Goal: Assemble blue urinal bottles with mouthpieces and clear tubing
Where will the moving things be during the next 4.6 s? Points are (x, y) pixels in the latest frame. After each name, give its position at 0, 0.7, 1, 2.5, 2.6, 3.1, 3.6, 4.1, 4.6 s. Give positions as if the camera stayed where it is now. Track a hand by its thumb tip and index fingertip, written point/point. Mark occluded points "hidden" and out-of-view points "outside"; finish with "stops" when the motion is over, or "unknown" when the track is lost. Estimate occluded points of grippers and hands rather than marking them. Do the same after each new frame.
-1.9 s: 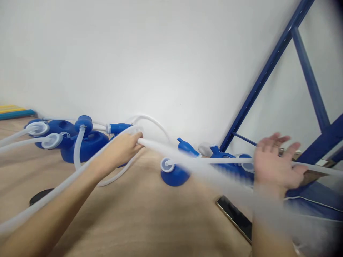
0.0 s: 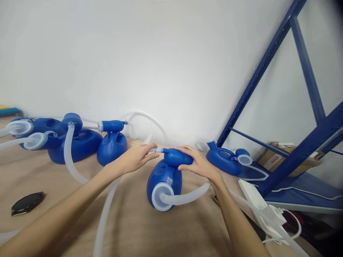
blue mouthpiece: (177, 158) (174, 164) (173, 165) (184, 156) (185, 154) (186, 152) (186, 149) stops
clear corrugated tube with lid: (106, 208) (119, 209) (118, 209) (106, 213) (106, 213) (107, 216) (107, 219) (102, 222) (100, 218)
left hand: (159, 152)/(158, 151) (158, 150)/(150, 163) (158, 153)/(150, 161) (166, 151)/(169, 153) (167, 151)/(171, 153) (162, 148)/(160, 161) (165, 148)/(158, 158) (163, 150)/(157, 158) (165, 148)/(162, 161)
right hand: (177, 166)/(173, 147) (171, 174)/(167, 154) (169, 173)/(165, 154) (178, 165)/(177, 145) (179, 164)/(178, 143) (179, 162)/(179, 141) (180, 157)/(177, 141) (183, 155)/(177, 144) (180, 156)/(177, 143)

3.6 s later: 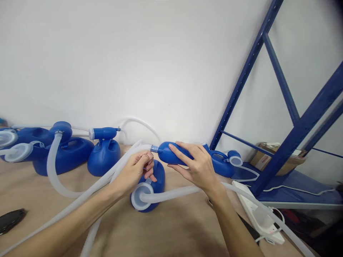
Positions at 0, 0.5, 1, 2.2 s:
blue mouthpiece: (174, 153) (174, 153) (175, 153) (168, 162)
clear corrugated tube with lid: (93, 232) (88, 235) (85, 232) (83, 228)
left hand: (155, 153)/(149, 164) (154, 155)/(148, 163) (155, 154)/(153, 167) (152, 163)/(153, 152)
right hand: (171, 162)/(167, 145) (174, 159)/(167, 148) (171, 161)/(168, 147) (164, 170)/(165, 152)

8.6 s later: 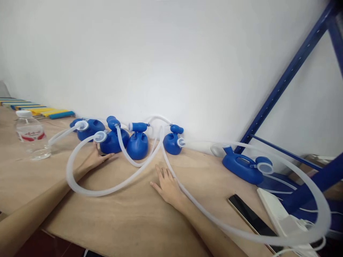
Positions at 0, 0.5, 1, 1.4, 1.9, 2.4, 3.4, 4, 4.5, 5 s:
blue urinal bottle: (173, 143) (173, 143) (184, 145) (197, 149) stops
blue urinal bottle: (138, 146) (152, 148) (167, 150) (177, 153) stops
blue urinal bottle: (109, 143) (130, 142) (149, 141) (158, 141) stops
blue urinal bottle: (91, 130) (91, 130) (91, 130) (91, 130) (93, 130) (123, 133) (137, 156) (156, 181) (161, 179) (155, 180)
blue mouthpiece: (176, 129) (176, 129) (184, 131) (198, 134) stops
blue mouthpiece: (139, 127) (153, 131) (167, 134) (178, 136) stops
blue mouthpiece: (113, 123) (131, 124) (149, 125) (159, 125) stops
blue mouthpiece: hidden hidden hidden hidden hidden (85, 126) (118, 138) (143, 145) stops
clear corrugated tube with lid: (86, 192) (112, 183) (138, 175) (161, 152) stops
clear corrugated tube with lid: (133, 163) (150, 159) (167, 156) (180, 157) stops
clear corrugated tube with lid: (60, 135) (60, 135) (60, 135) (60, 135) (60, 135) (119, 132) (130, 165) (142, 193) (159, 196) (140, 204)
right hand: (151, 183)/(155, 166) (152, 183)/(154, 173) (153, 183)/(157, 168) (154, 184)/(156, 173) (151, 186)/(152, 174) (151, 185)/(153, 174) (146, 190)/(148, 167) (146, 170)/(163, 143) (153, 165)/(158, 145) (150, 174)/(144, 154)

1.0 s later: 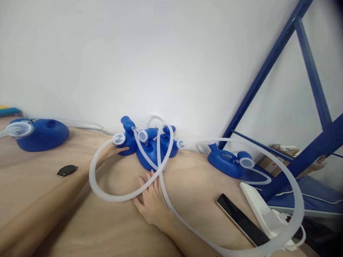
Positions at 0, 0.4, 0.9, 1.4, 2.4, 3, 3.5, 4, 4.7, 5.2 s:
blue urinal bottle: (169, 146) (183, 149) stops
blue urinal bottle: (151, 154) (159, 160) stops
blue urinal bottle: (126, 144) (139, 144) stops
blue urinal bottle: (43, 135) (43, 135) (45, 134) (93, 135) (113, 165) (136, 197) (143, 193) (134, 199) (133, 195) (132, 199)
blue mouthpiece: (169, 130) (184, 132) stops
blue mouthpiece: (150, 134) (163, 136) stops
blue mouthpiece: (128, 124) (140, 125) stops
blue mouthpiece: hidden hidden hidden (26, 130) (84, 144) (119, 151) (118, 148) (119, 149) (120, 152) (120, 152)
clear corrugated tube with lid: (107, 198) (141, 161) stops
clear corrugated tube with lid: (150, 163) (165, 164) stops
clear corrugated tube with lid: (5, 133) (5, 133) (5, 133) (87, 134) (102, 178) (116, 218) (141, 215) (113, 236) (140, 226) (138, 227)
left hand: (133, 146)/(130, 137) (96, 131)/(91, 129) (43, 129)/(11, 120) (69, 131)/(67, 128) (90, 142)/(94, 141) (117, 167)/(126, 166) (119, 161)/(126, 163) (116, 150)/(113, 155) (112, 163)/(104, 161) (108, 156)/(103, 163)
right hand: (133, 197)/(138, 176) (136, 197)/(137, 183) (130, 202)/(133, 185) (131, 202)/(133, 185) (122, 213)/(124, 182) (120, 187)/(144, 148) (131, 178)/(138, 150) (126, 193)/(117, 166) (122, 179)/(128, 171) (120, 180)/(121, 170)

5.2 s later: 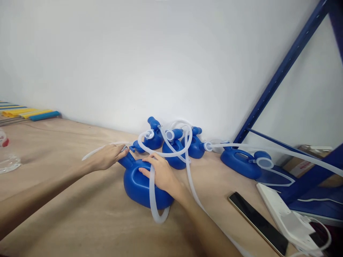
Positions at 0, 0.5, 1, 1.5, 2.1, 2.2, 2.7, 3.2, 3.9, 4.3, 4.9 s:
blue urinal bottle: (149, 186) (151, 188) (156, 185) stops
blue mouthpiece: (138, 146) (138, 146) (153, 152) (147, 136) (129, 118) (132, 119) (161, 138) (156, 142) (159, 138) (154, 137) (159, 138)
clear corrugated tube with lid: (156, 153) (156, 153) (175, 139) (172, 153) (169, 169) stops
clear corrugated tube with lid: (154, 209) (167, 204) (191, 189) (177, 169) (205, 169) (209, 169) (233, 194) (231, 188) (237, 196) (233, 190) (239, 193)
white plastic ring cap: hidden hidden hidden hidden (112, 114) (116, 115) hidden hidden (143, 129) (139, 126) (132, 137)
left hand: (129, 148)/(125, 155) (119, 142)/(119, 152) (116, 139)/(139, 133) unknown
right hand: (139, 168)/(140, 161) (140, 172)/(142, 164) (160, 150)/(157, 150) (149, 129)/(144, 131) (190, 135)/(186, 122) (193, 130)/(190, 118) (151, 146)/(153, 128) (148, 151)/(149, 137) (151, 145)/(154, 129) (147, 145)/(150, 130) (154, 147)/(156, 129)

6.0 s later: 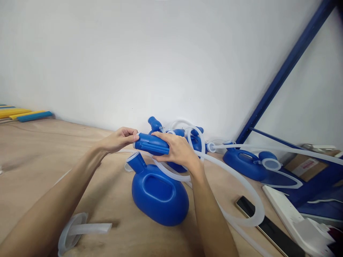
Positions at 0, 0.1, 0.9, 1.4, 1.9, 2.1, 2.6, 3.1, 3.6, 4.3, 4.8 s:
blue mouthpiece: (152, 144) (156, 144) (155, 141) (146, 139) (131, 128) (131, 127) (129, 127) (133, 135) (123, 134) (121, 144) (165, 157)
clear corrugated tube with lid: (256, 201) (255, 201) (258, 204) (255, 205) (245, 208) (246, 205) (248, 207) (238, 214) (224, 207) (254, 209) (246, 218)
translucent mouthpiece insert: (136, 138) (130, 137) (122, 158) hidden hidden hidden hidden hidden hidden hidden hidden
left hand: (141, 136)/(128, 141) (137, 131)/(124, 138) (127, 161)/(125, 159) (137, 136)/(144, 126) (123, 121)/(127, 114) (123, 118)/(127, 113) (117, 112)/(122, 112) (134, 113)/(133, 120) (118, 108)/(117, 117) (127, 119)/(123, 126) (170, 157)/(168, 154)
right hand: (155, 155)/(151, 134) (157, 155)/(153, 134) (151, 153)/(159, 132) (140, 157)/(150, 129) (157, 139)/(155, 130) (155, 140)/(152, 129) (150, 139)/(151, 127) (147, 146)/(150, 130) (133, 150)/(141, 131) (155, 176)/(160, 170) (162, 192)/(166, 166)

